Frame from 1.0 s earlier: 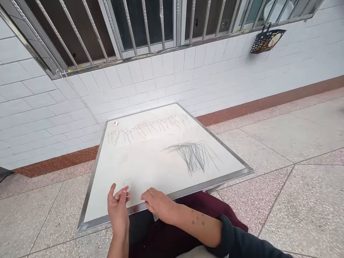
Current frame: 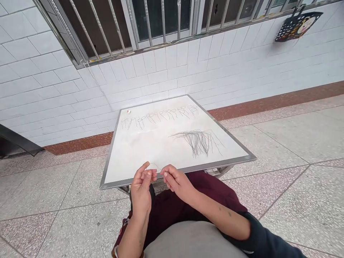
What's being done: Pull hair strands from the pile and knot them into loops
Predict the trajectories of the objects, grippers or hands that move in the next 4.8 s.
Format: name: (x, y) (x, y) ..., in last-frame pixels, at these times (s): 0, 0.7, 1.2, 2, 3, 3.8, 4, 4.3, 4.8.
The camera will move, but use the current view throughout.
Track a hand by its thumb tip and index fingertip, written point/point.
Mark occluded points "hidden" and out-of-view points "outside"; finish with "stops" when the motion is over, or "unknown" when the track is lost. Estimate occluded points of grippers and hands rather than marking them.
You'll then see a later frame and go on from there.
thin hair strand: (154, 166) (160, 167) (159, 170) (167, 181) (164, 187) (164, 180) (164, 176) (163, 176) (171, 173)
left hand: (149, 171)/(146, 162) (158, 177)/(152, 164) (154, 179)/(149, 165) (163, 188)/(160, 171) (159, 188)/(159, 171) (161, 181)/(158, 167) (156, 178)/(154, 166) (148, 175)/(147, 166) (170, 171)/(164, 157)
right hand: (164, 173)/(161, 176) (165, 173)/(164, 178) (166, 172)/(164, 174) (172, 174)/(170, 179) (168, 182)/(166, 186) (169, 177)/(168, 182) (174, 171)/(172, 175) (176, 169)/(175, 173) (174, 173)/(172, 177)

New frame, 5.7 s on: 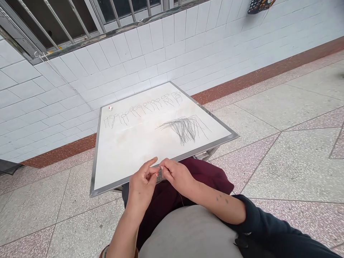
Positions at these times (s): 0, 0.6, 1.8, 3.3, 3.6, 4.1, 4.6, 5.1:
thin hair strand: (160, 168) (159, 171) (158, 171) (153, 176) (151, 176) (152, 175) (152, 176) (148, 176)
left hand: (158, 173)/(157, 159) (157, 174)/(151, 159) (147, 185)/(149, 168) (149, 177)/(144, 160) (149, 174)/(143, 160) (150, 173)/(143, 161) (149, 174)/(144, 162) (146, 175)/(141, 163)
right hand: (163, 168)/(162, 172) (161, 166)/(159, 170) (162, 164)/(163, 168) (155, 175)/(156, 174) (155, 177)/(154, 176) (157, 176)/(154, 177) (157, 177)/(152, 181) (154, 179)/(149, 181)

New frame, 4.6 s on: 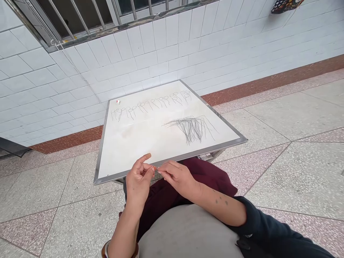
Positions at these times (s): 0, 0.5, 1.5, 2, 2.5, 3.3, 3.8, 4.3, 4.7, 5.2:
thin hair strand: (156, 169) (153, 169) (150, 171) (147, 172) (147, 170) (147, 173) (147, 174) (149, 173) (147, 174) (150, 159)
left hand: (154, 167)/(150, 155) (151, 167)/(147, 156) (130, 168)/(124, 157) (142, 169)/(137, 158) (144, 167)/(140, 157) (142, 169)/(138, 159) (137, 170)/(132, 159) (127, 171)/(122, 161) (119, 171)/(112, 161) (129, 161)/(122, 150)
right hand: (162, 171)/(156, 174) (159, 172)/(153, 173) (170, 172)/(166, 175) (154, 173)/(150, 172) (155, 173)/(148, 174) (157, 175)/(151, 178) (160, 177)/(155, 178) (169, 178)/(166, 180) (172, 170)/(167, 171) (162, 170)/(162, 172)

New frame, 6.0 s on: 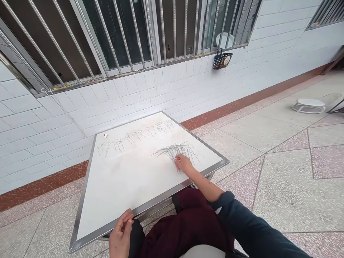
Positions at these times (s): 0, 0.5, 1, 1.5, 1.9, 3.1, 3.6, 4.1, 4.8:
thin hair strand: (99, 150) (99, 150) (99, 150) (100, 153) (98, 171) (101, 217) (114, 237) (127, 244) (151, 251)
left hand: (131, 217)/(128, 211) (106, 207)/(101, 202) (110, 211)/(105, 205) (112, 212)/(110, 203) (111, 212)/(108, 203) (110, 218)/(109, 213) (122, 228)/(121, 214) (131, 233)/(126, 214) (135, 247)/(133, 215)
right hand: (175, 160)/(174, 159) (145, 178)/(142, 180) (105, 168)/(103, 165) (98, 166)/(100, 161) (106, 184)/(105, 180) (126, 214)/(126, 218) (128, 224)/(126, 224) (138, 219)/(131, 217) (143, 222)/(138, 227)

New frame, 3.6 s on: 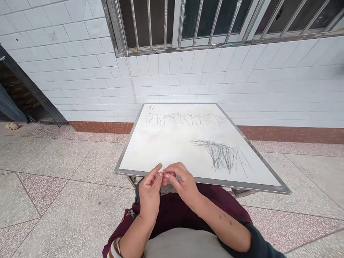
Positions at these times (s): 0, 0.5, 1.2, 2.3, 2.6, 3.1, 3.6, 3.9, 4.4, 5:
thin hair strand: (163, 173) (173, 183) (194, 197) (176, 189) (171, 193) (165, 188) (174, 186) (175, 189) (180, 182) (188, 180)
left hand: (161, 174)/(160, 165) (169, 180)/(165, 167) (173, 189)/(171, 171) (173, 189)/(173, 172) (166, 194)/(166, 176) (148, 179)/(147, 164) (159, 190)/(165, 168) (163, 188)/(167, 168) (164, 187)/(163, 166) (168, 189)/(174, 167)
right hand: (167, 174)/(164, 173) (175, 175)/(169, 170) (179, 179)/(173, 180) (182, 188)/(173, 193) (179, 191)/(173, 194) (179, 184)/(173, 186) (176, 188)/(172, 188) (175, 189)/(171, 189) (179, 186)/(174, 187) (183, 181)/(179, 184)

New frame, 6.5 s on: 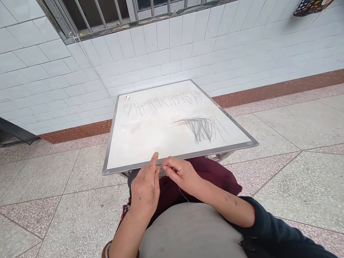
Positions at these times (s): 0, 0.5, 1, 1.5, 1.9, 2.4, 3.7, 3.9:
thin hair strand: (161, 168) (162, 169) (162, 168) (176, 187) (177, 186) (166, 161) (151, 174) (147, 173)
left hand: (156, 171)/(157, 154) (157, 171)/(156, 151) (154, 171)/(154, 152) (155, 171)/(159, 154) (154, 171)/(158, 154) (118, 172)/(113, 157) (149, 171)/(140, 158) (144, 170)/(136, 158)
right hand: (166, 167)/(165, 171) (166, 168)/(165, 171) (166, 168)/(167, 172) (167, 170)/(166, 172) (165, 168)/(166, 171) (172, 160)/(172, 164) (154, 173)/(153, 180) (154, 175)/(150, 177)

